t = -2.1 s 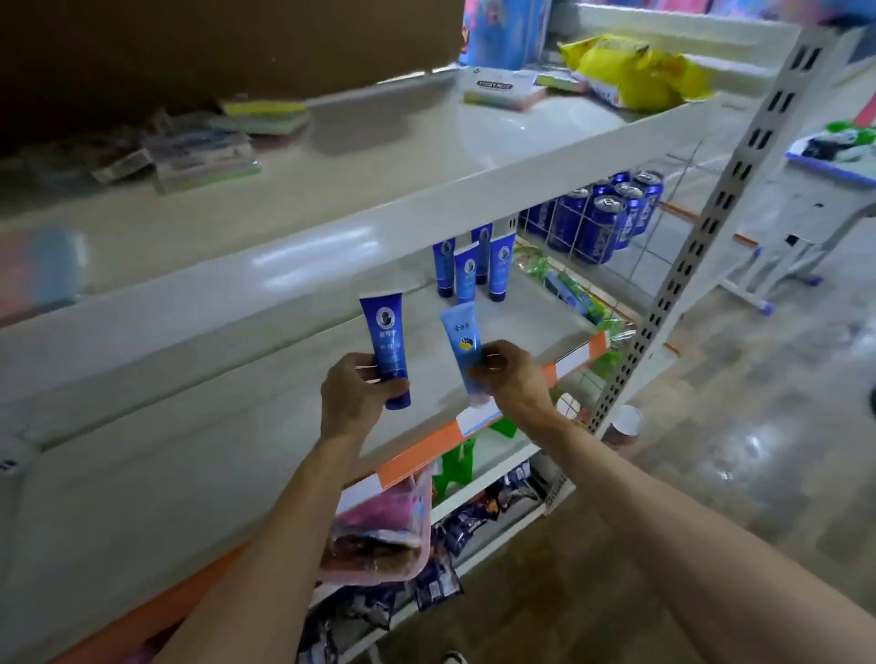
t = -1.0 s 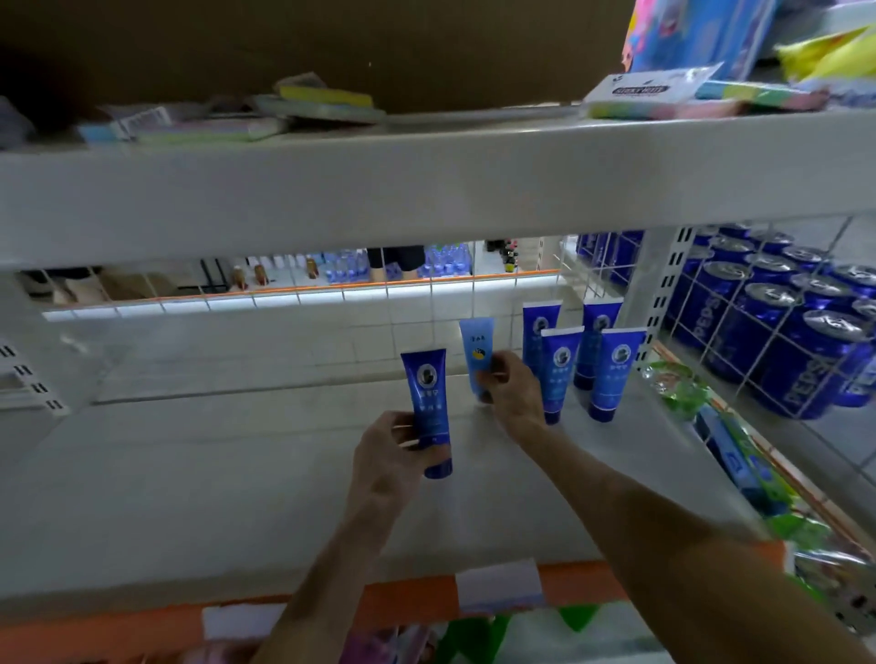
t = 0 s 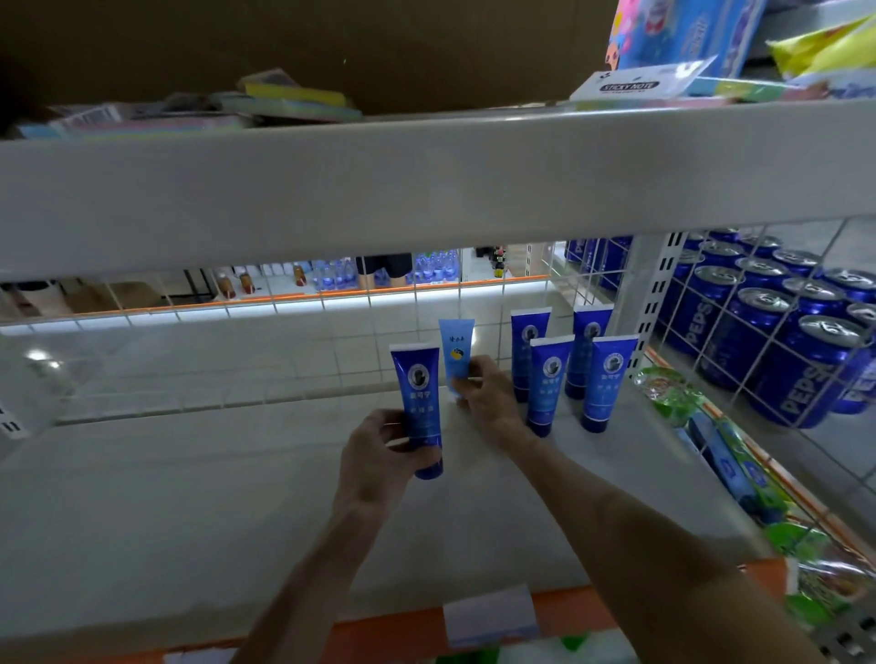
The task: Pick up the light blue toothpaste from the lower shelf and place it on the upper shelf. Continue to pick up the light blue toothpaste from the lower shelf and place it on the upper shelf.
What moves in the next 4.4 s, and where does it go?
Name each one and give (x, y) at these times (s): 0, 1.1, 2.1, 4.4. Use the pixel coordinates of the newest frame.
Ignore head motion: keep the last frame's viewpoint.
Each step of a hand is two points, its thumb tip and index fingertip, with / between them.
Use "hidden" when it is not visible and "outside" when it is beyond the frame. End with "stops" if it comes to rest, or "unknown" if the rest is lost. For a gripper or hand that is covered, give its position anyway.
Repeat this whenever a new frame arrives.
dark blue tube: (420, 408) (626, 420) (645, 423) hidden
left hand: (439, 454)/(410, 417) (641, 472)/(604, 427) (661, 471)/(625, 425) outside
right hand: (453, 379)/(459, 365) (683, 440)/(679, 444) (699, 491)/(703, 494) outside

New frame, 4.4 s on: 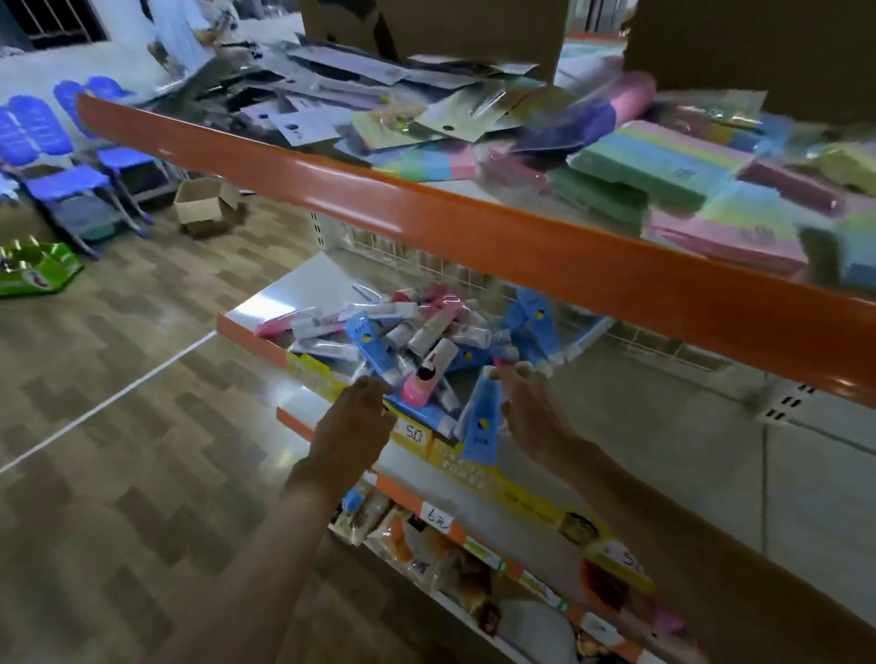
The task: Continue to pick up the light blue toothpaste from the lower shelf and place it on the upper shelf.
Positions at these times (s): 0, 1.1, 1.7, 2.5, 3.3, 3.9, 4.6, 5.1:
light blue toothpaste tube: (422, 412) (451, 380) (504, 411) outside outside outside outside outside
light blue toothpaste tube: (482, 418) (518, 432) (611, 394) outside outside outside outside outside
left hand: (393, 409)/(390, 387) (463, 402)/(464, 380) (525, 372)/(518, 359) outside outside outside outside outside
right hand: (488, 388)/(495, 377) (558, 434)/(541, 403) (591, 407)/(613, 402) outside outside outside outside outside

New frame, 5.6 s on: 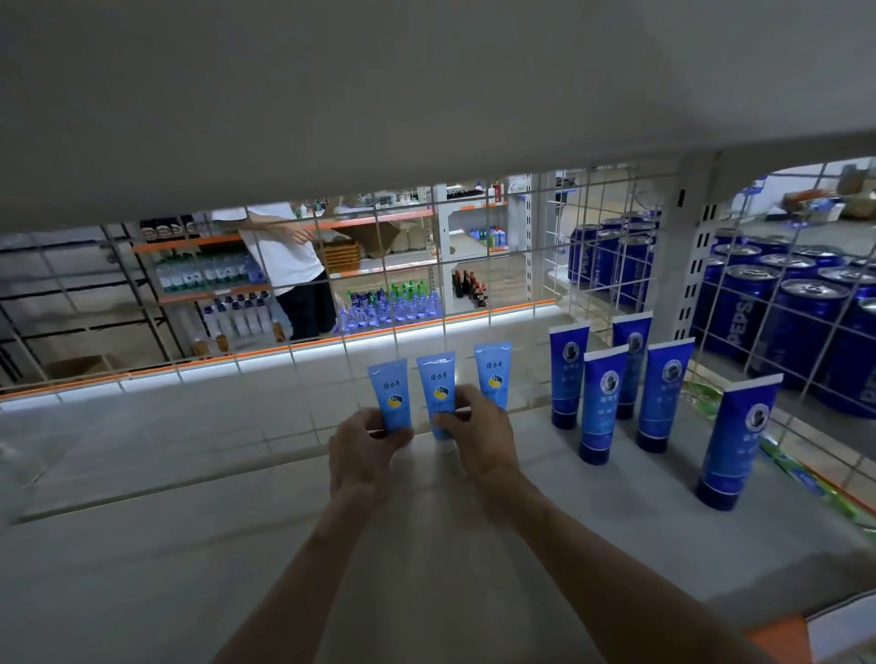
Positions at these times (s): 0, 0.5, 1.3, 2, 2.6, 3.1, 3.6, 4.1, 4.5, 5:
left hand: (411, 428)/(397, 414) (410, 429)/(395, 411) (347, 512)/(333, 480) outside unknown
right hand: (435, 411)/(444, 401) (435, 412)/(444, 398) (418, 476)/(419, 468) outside outside outside outside outside outside outside

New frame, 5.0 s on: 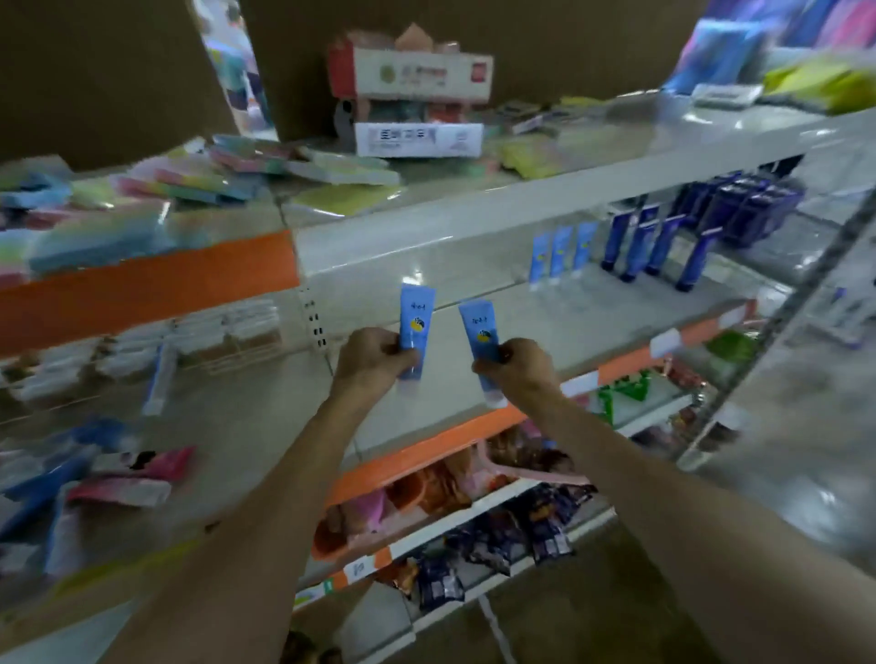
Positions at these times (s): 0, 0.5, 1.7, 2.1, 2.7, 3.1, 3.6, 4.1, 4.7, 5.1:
light blue toothpaste tube: (415, 333) (603, 315) (603, 261) (591, 268) (586, 268) stops
light blue toothpaste tube: (483, 342) (670, 317) (637, 253) (613, 259) (610, 260) stops
left hand: (418, 356)/(417, 361) (604, 336)/(602, 332) (606, 277)/(600, 269) (591, 285)/(590, 276) (585, 283)/(582, 273) (584, 284)/(584, 273) (579, 281)/(572, 273) (576, 293)/(559, 280) (424, 394)/(412, 391) (127, 607)/(105, 608)
right hand: (476, 366)/(487, 367) (663, 334)/(674, 335) (635, 265)/(637, 261) (609, 271)/(611, 264) (606, 274)/(607, 264) (606, 276)/(608, 267) (603, 275)/(603, 264) (613, 291)/(616, 280) (477, 342)/(479, 342) (251, 464)/(258, 462)

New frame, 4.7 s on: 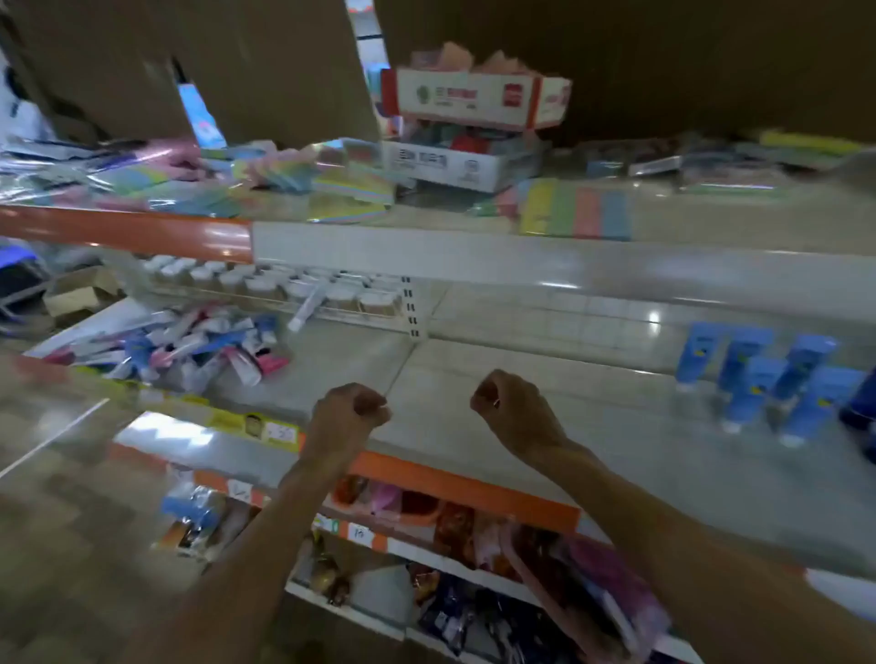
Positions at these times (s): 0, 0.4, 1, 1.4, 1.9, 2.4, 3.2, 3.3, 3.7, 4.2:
light blue toothpaste tube: hidden hidden (218, 335) (218, 335) (217, 323) (216, 308) (376, 407) (398, 411) (555, 431) (683, 420)
light blue toothpaste tube: hidden (263, 329) (263, 329) (260, 325) (273, 320) (293, 309) (457, 427) (492, 441) (649, 467) (795, 458)
left hand: (389, 414)/(382, 405) (146, 422)/(140, 415) (166, 342)/(173, 340) (209, 329)/(210, 325) unknown
right hand: (474, 397)/(481, 399) (242, 385)/(250, 387) (227, 338)/(240, 342) (245, 327)/(247, 341) (259, 318)/(262, 332) (260, 320)/(269, 318) (418, 440)/(430, 433) (452, 458)/(470, 448) (609, 490)/(639, 479) (772, 477)/(789, 459)

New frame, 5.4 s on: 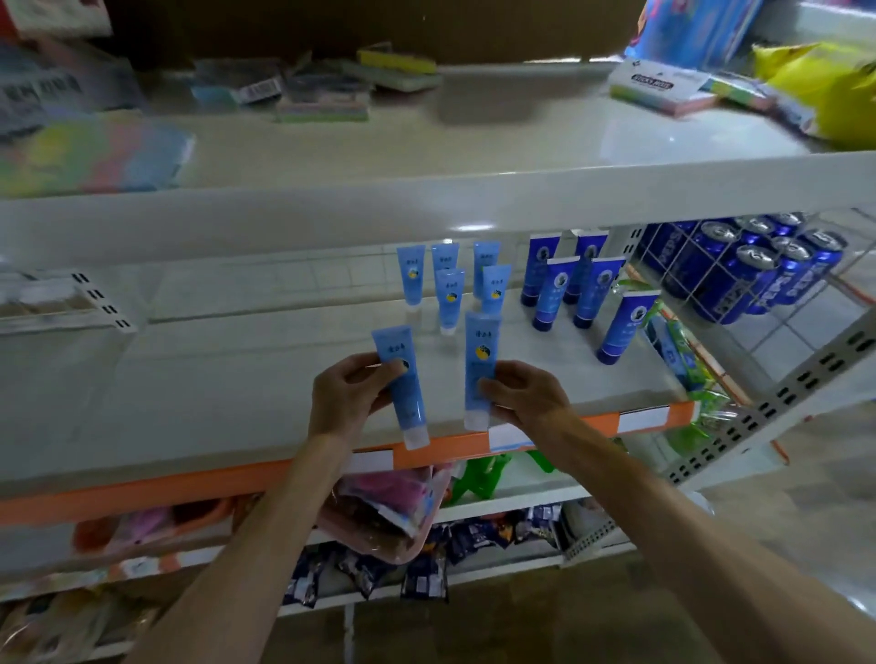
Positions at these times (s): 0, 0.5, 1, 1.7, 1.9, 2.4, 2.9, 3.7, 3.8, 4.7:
light blue toothpaste tube: (402, 383) (381, 364) (405, 340) (464, 327) (469, 328) (472, 329) (464, 329) (462, 327) (462, 327) hidden
light blue toothpaste tube: (480, 367) (458, 356) (500, 330) (506, 316) (506, 323) (506, 322) (505, 322) (508, 323) (508, 323) hidden
left hand: (400, 365)/(392, 359) (376, 348)/(375, 344) (399, 329)/(396, 319) (455, 317)/(453, 307) (458, 319)/(454, 308) (467, 332)/(457, 319) (462, 346)/(454, 326) (394, 386)/(388, 380) (350, 391)/(344, 384) outside
right hand: (478, 385)/(480, 373) (462, 373)/(464, 355) (500, 349)/(504, 329) (504, 330)/(507, 311) (506, 337)/(505, 318) (502, 343)/(502, 324) (501, 345)/(501, 326) (448, 368)/(453, 371) (399, 364)/(404, 366) outside

